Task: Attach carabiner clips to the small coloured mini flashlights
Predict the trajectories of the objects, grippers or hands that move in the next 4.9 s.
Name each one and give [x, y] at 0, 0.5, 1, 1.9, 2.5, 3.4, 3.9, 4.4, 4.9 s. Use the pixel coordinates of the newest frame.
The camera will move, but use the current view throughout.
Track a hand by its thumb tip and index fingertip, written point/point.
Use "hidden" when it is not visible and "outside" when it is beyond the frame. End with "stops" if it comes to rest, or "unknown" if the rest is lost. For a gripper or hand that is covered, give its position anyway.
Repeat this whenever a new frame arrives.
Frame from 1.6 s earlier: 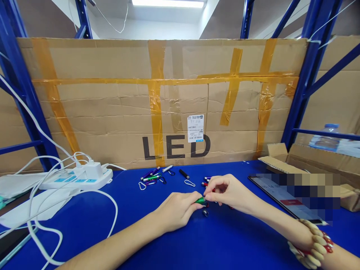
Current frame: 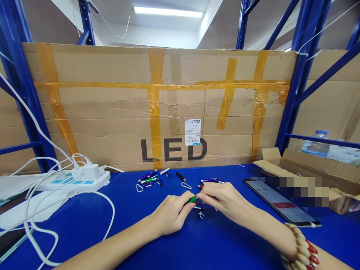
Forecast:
green mini flashlight: [192, 200] [193, 200] [192, 196] [197, 201] [196, 207] [193, 203] [191, 197] [193, 203] [193, 202]
left hand: [193, 203]/[195, 206] [193, 203]/[196, 203] [193, 200]/[198, 194] [194, 202]/[199, 204] [195, 209]/[200, 212] [194, 205]/[200, 207] [193, 198]/[199, 197] [193, 206]/[198, 209] [193, 203]/[198, 205]
right hand: [199, 193]/[207, 204] [196, 194]/[207, 213] [193, 184]/[200, 206] [200, 204]/[207, 200] [201, 204]/[206, 208] [195, 203]/[199, 218] [198, 198]/[197, 194] [195, 202]/[200, 207] [194, 203]/[200, 209]

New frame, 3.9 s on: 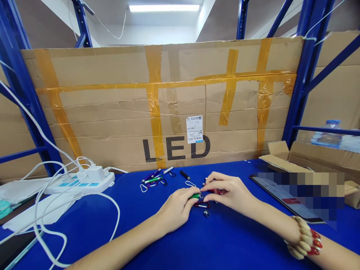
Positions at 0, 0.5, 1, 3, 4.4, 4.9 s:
green mini flashlight: [196, 196] [198, 202] [198, 201] [217, 187] hidden hidden
green mini flashlight with silver tip: [153, 180] [153, 180] [153, 180] [153, 180] [153, 180] [161, 186]
left hand: [197, 197]/[204, 196] [198, 205]/[204, 208] [198, 203]/[204, 204] [206, 226]/[202, 226] [218, 248]/[201, 242] [218, 245]/[201, 239]
right hand: [203, 197]/[202, 192] [200, 201]/[206, 206] [199, 202]/[205, 208] unknown

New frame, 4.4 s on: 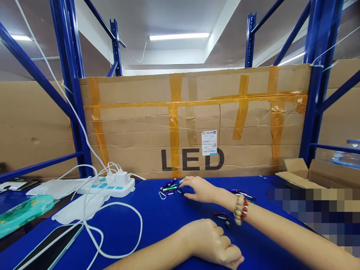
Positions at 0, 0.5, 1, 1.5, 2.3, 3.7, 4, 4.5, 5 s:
purple mini flashlight: [172, 182] [172, 182] [175, 183] [204, 193] [224, 233] [220, 216] [221, 213] [215, 205] [214, 204]
silver mini flashlight: [186, 180] [186, 180] [186, 180] [186, 180] [180, 181] hidden [194, 181] stops
green mini flashlight with silver tip: [170, 189] [179, 194] stops
left hand: [241, 259]/[223, 252] [241, 256]/[223, 249] [230, 239]/[220, 239] [207, 200]/[205, 190] [221, 238]/[229, 229] [229, 225]/[222, 216] [224, 218]/[222, 217] [220, 210]/[220, 204] [219, 208]/[219, 209]
right hand: [187, 194]/[181, 188] [183, 191]/[182, 190] [178, 182]/[175, 183] [207, 194]/[204, 191] [179, 180]/[182, 181] [192, 187]/[189, 189] [197, 191]/[196, 195] [218, 195]/[214, 197] [219, 203]/[217, 207]

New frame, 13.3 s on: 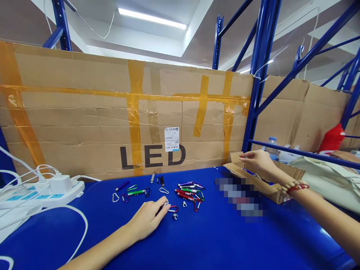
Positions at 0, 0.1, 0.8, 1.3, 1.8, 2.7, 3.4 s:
purple mini flashlight: [166, 202] [164, 202] [158, 196] [159, 199] [157, 196] [156, 199] [152, 195]
left hand: [169, 204]/[165, 213] [167, 202]/[165, 210] [162, 195]/[160, 204] [164, 197]/[161, 206] [162, 195]/[159, 202] [162, 198]/[158, 201] [160, 194]/[156, 198]
right hand: [238, 156]/[239, 157] [223, 162]/[223, 161] [162, 220]/[159, 217] [164, 218]/[161, 210] [164, 213]/[160, 211] [165, 210]/[161, 211] [168, 205]/[163, 205]

